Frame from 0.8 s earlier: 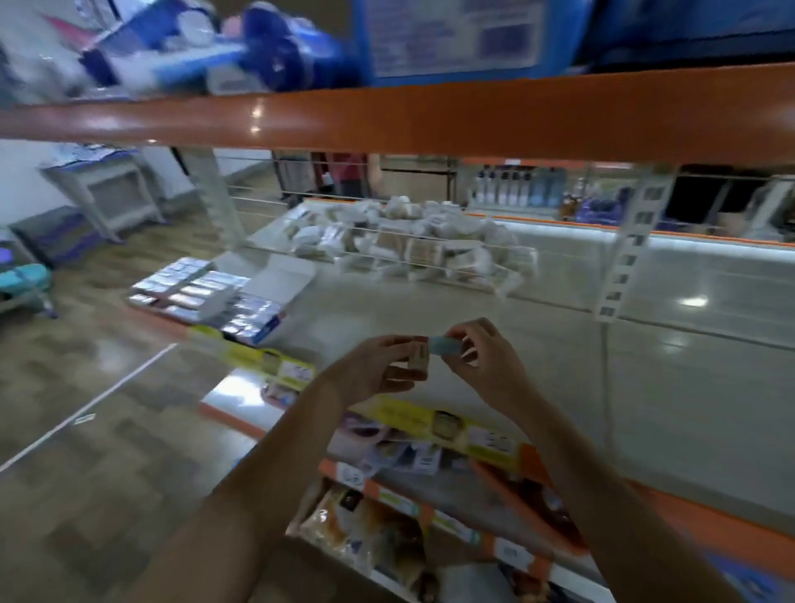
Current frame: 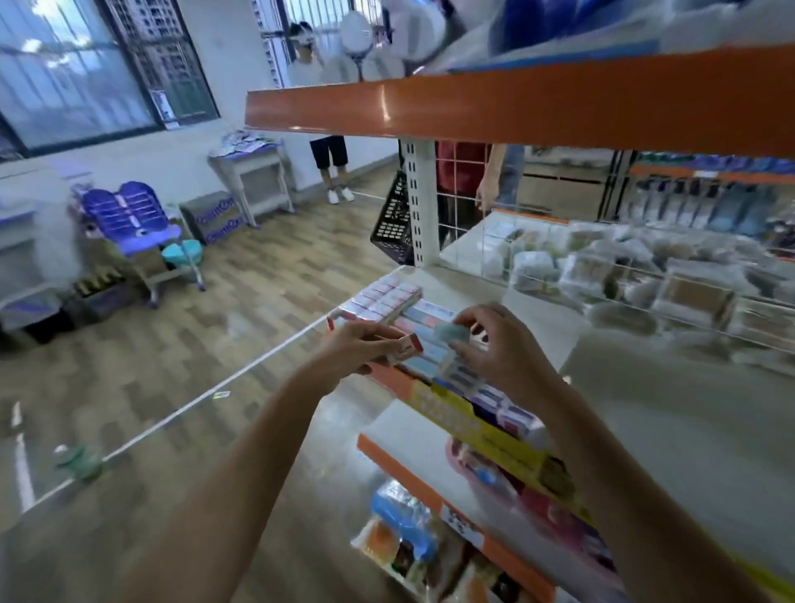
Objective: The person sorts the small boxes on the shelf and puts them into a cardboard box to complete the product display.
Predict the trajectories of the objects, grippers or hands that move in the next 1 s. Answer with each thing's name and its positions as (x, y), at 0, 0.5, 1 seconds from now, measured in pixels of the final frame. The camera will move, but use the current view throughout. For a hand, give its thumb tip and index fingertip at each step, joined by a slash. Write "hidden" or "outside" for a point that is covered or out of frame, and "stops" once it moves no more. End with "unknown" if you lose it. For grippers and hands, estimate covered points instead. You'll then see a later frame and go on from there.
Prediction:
small red and white box: (405, 348) (350, 307) (344, 314)
small light blue eraser block: (452, 333) (393, 333) (382, 340)
left hand: (405, 341)/(405, 341) (355, 305)/(356, 301) (349, 313)/(345, 310)
right hand: (451, 340)/(457, 319) (384, 332)/(398, 320) (376, 336)/(388, 329)

